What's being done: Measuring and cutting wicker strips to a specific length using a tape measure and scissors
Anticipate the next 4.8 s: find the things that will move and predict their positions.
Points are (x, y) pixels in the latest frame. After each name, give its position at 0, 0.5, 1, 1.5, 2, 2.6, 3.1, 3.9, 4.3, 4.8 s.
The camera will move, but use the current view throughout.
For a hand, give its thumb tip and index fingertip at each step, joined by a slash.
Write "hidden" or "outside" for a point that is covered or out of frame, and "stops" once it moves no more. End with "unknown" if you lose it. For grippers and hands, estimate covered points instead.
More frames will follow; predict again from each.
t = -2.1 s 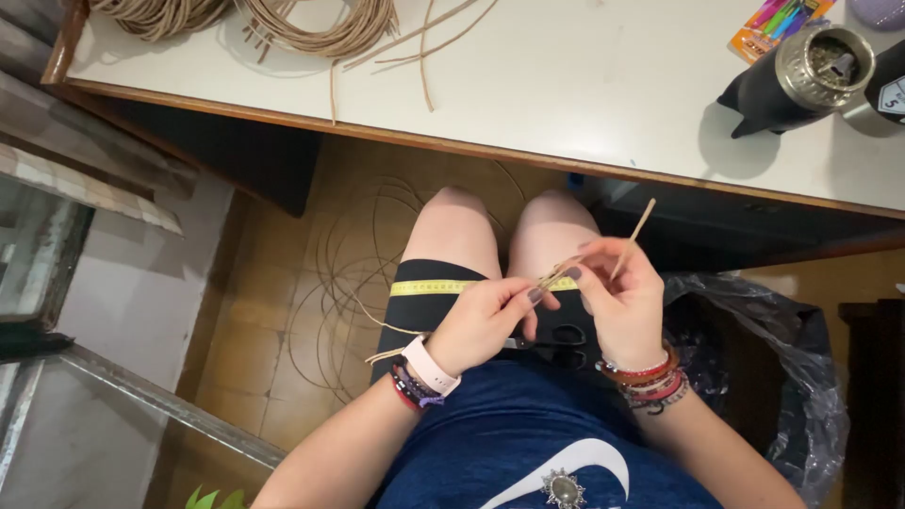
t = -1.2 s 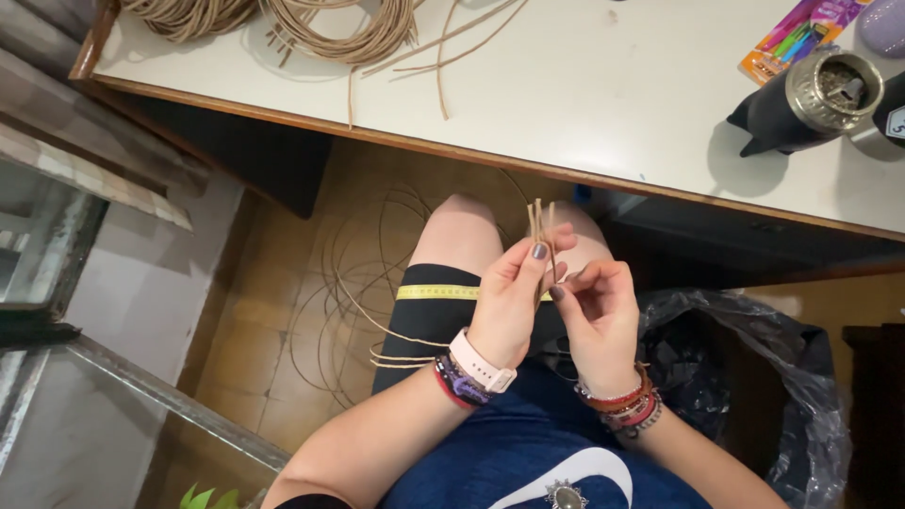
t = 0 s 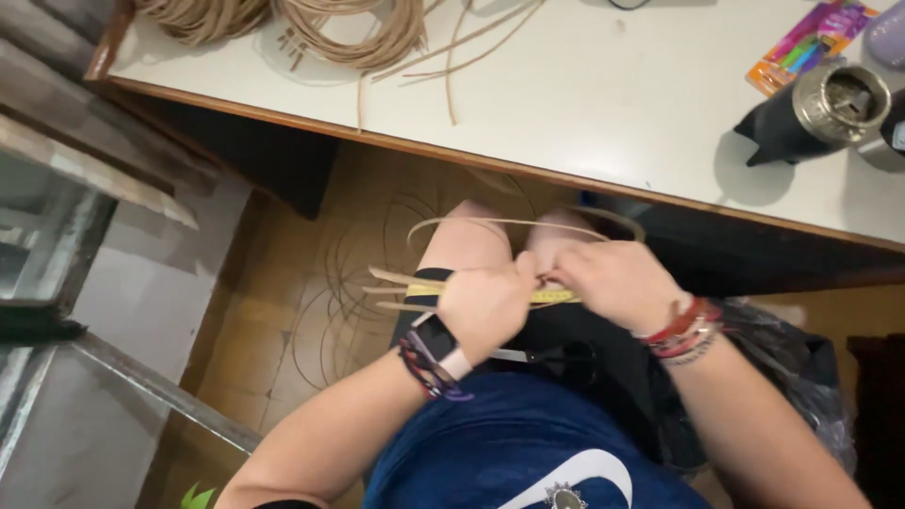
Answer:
bundle of long wicker strips: (542, 280) (566, 325) (554, 303) (537, 269) (551, 283) (558, 294) (573, 307) (559, 282) (578, 293) (588, 315)
left hand: (526, 282)/(525, 271) (573, 364)/(576, 282) (497, 317)/(494, 296) (427, 272)/(413, 283) (441, 278)/(426, 288) (451, 286)/(431, 291) (520, 311)/(509, 310) (440, 282)/(418, 285) (517, 295)/(504, 298) (566, 327)/(537, 328)
right hand: (554, 271)/(562, 272) (582, 337)/(604, 336) (668, 323)/(671, 337) (722, 328)/(740, 346) (728, 327)/(752, 349) (724, 337)/(746, 359) (681, 330)/(704, 345) (731, 332)/(755, 353) (706, 308)/(727, 329) (652, 324)/(660, 332)

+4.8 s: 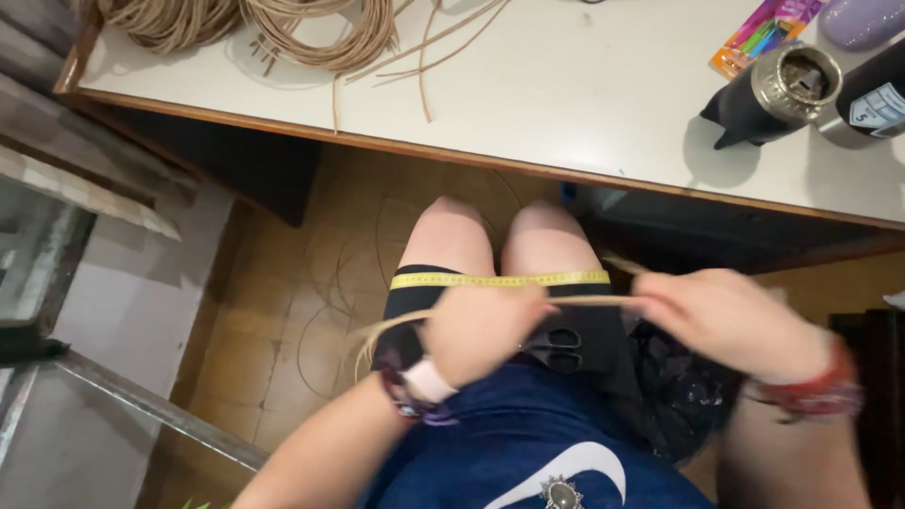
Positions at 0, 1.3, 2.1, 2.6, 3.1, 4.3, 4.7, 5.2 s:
bundle of long wicker strips: (577, 300) (570, 296) (553, 287) (557, 300) (549, 312) (531, 300) (543, 287) (565, 312)
left hand: (555, 312)/(527, 315) (533, 310)/(513, 311) (453, 295)/(439, 296) (485, 305)/(475, 306) (532, 352)/(527, 268) (477, 321)/(471, 273) (473, 294)/(466, 292) (548, 328)/(528, 320)
right hand: (641, 305)/(649, 313) (643, 305)/(655, 318) (716, 309)/(722, 319) (683, 320)/(690, 332) (600, 325)/(614, 330) (611, 312)/(621, 320) (647, 309)/(658, 319) (593, 324)/(609, 325)

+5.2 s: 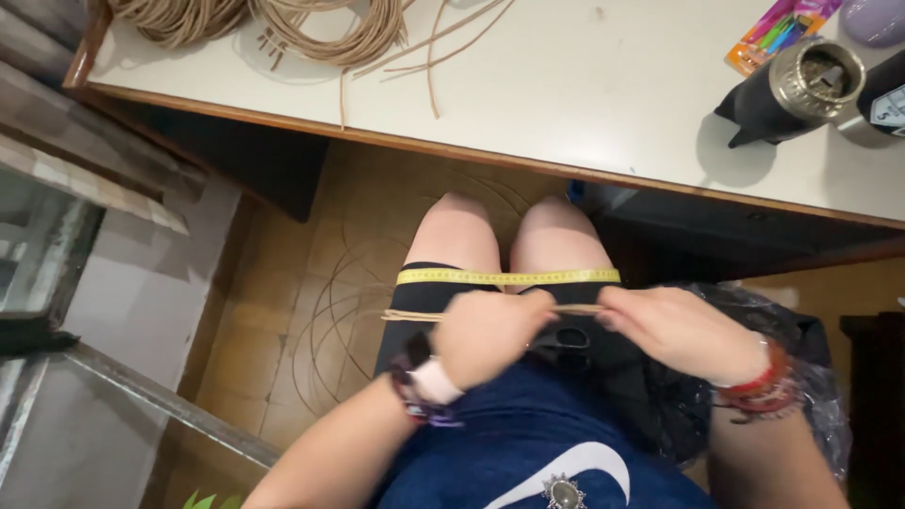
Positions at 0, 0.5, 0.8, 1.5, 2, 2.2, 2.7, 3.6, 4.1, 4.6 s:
bundle of long wicker strips: (573, 308) (576, 319) (543, 287) (496, 254) (491, 255) (512, 285) (535, 327) (502, 237) (532, 239) (548, 273)
black-handled scissors: (560, 346) (560, 346) (560, 346) (560, 346) (571, 322) (576, 295) (552, 307) (538, 329) stops
left hand: (555, 325)/(535, 316) (581, 342)/(586, 273) (460, 295)/(460, 293) (480, 271)/(484, 287) (476, 266)/(480, 294) (503, 290)/(501, 323) (540, 336)/(546, 360) (489, 255)/(503, 277) (530, 246)/(549, 252) (549, 275)/(556, 306)
right hand: (601, 321)/(618, 322) (576, 321)/(581, 313) (645, 301)/(656, 313) (581, 338)/(582, 328) (582, 353)/(574, 314) (593, 342)/(566, 310) (574, 343)/(544, 336) (557, 273)/(537, 272) (522, 267)/(522, 294) (569, 248)/(595, 191)

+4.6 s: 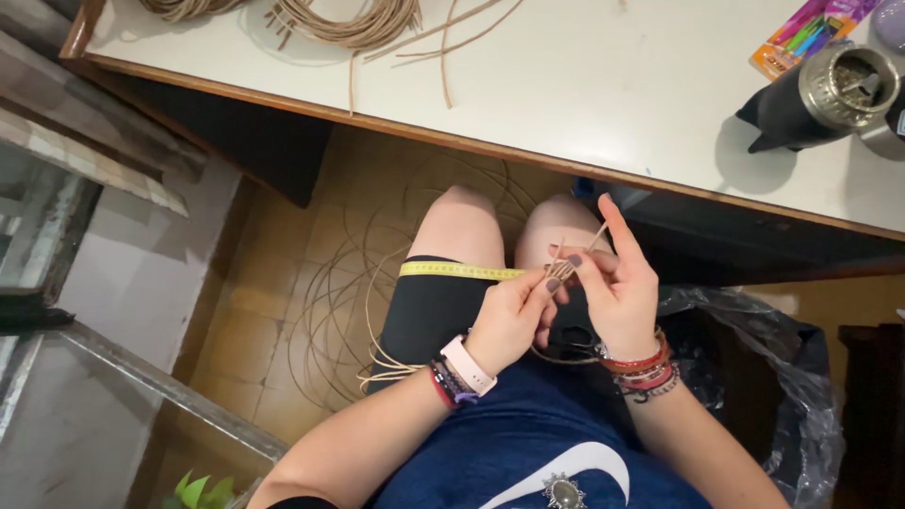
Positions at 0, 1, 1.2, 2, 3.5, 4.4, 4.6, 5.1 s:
bundle of long wicker strips: (556, 276) (563, 266) (566, 267) (547, 228) (551, 259) (529, 307) (564, 311) (568, 324)
left hand: (557, 278)/(562, 309) (574, 278)/(573, 306) (569, 281)/(571, 316) (551, 226)/(568, 238) (457, 261)/(469, 255) (497, 337)/(498, 264) (516, 306)/(508, 276) (572, 362)/(592, 272)
right hand: (579, 252)/(610, 195) (569, 254)/(572, 216) (563, 259)/(556, 227) (544, 265)/(554, 209) (659, 292)/(671, 296) (627, 331)/(634, 340) (596, 319)/(608, 326) (575, 337)/(594, 334)

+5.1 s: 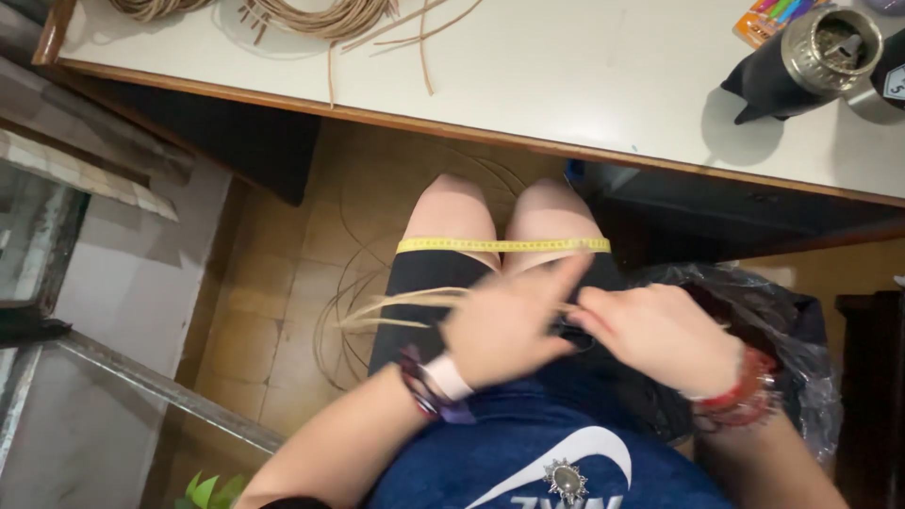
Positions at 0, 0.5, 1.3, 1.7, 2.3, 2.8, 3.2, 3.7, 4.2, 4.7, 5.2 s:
bundle of long wicker strips: (566, 308) (542, 243) (582, 317) (543, 248) (556, 267) (568, 279) (576, 304) (547, 240) (538, 247) (551, 259) (580, 295)
left hand: (571, 346)/(588, 254) (438, 282)/(432, 236) (598, 334)/(602, 270) (420, 247)/(403, 254) (450, 267)/(431, 269) (516, 292)/(494, 293) (588, 348)/(597, 258) (440, 276)/(425, 250) (412, 249)/(398, 254) (472, 269)/(451, 275) (567, 307)/(538, 303)
right hand: (574, 321)/(593, 316) (704, 302)/(703, 305) (585, 322)/(593, 315) (722, 313)/(723, 318) (755, 304)/(758, 322) (682, 287)/(696, 306) (597, 314)/(622, 319) (720, 303)/(734, 317) (716, 294)/(734, 314) (682, 285)/(687, 291) (616, 300)/(633, 306)

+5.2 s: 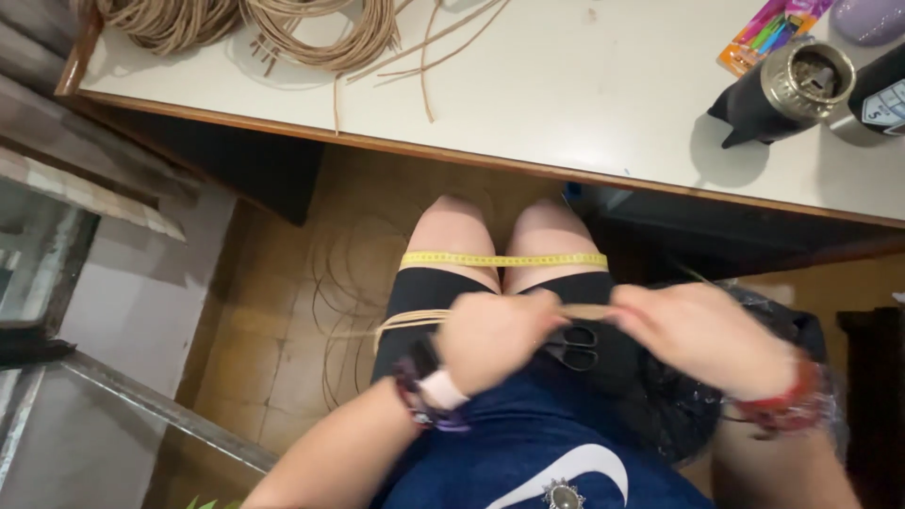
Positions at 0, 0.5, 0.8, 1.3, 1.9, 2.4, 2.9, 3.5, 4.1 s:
bundle of long wicker strips: (580, 311) (578, 319) (546, 278) (543, 279) (545, 280) (564, 316) (566, 305) (493, 253) (529, 320)
black-handled scissors: (566, 345) (566, 345) (566, 345) (566, 345) (566, 345) (566, 345) (566, 345) (547, 339) (594, 329)
left hand: (567, 323)/(538, 320) (590, 344)/(576, 301) (427, 277)/(412, 274) (448, 285)/(437, 287) (459, 287)/(456, 284) (560, 328)/(535, 323) (563, 314)/(552, 316) (477, 273)/(482, 300) (517, 328)/(509, 340)
right hand: (615, 316)/(632, 322) (580, 330)/(592, 314) (698, 307)/(717, 321) (675, 306)/(685, 310) (652, 300)/(662, 306) (578, 322)/(603, 325) (583, 304)/(591, 313) (585, 357)/(567, 325) (583, 360)/(572, 340)

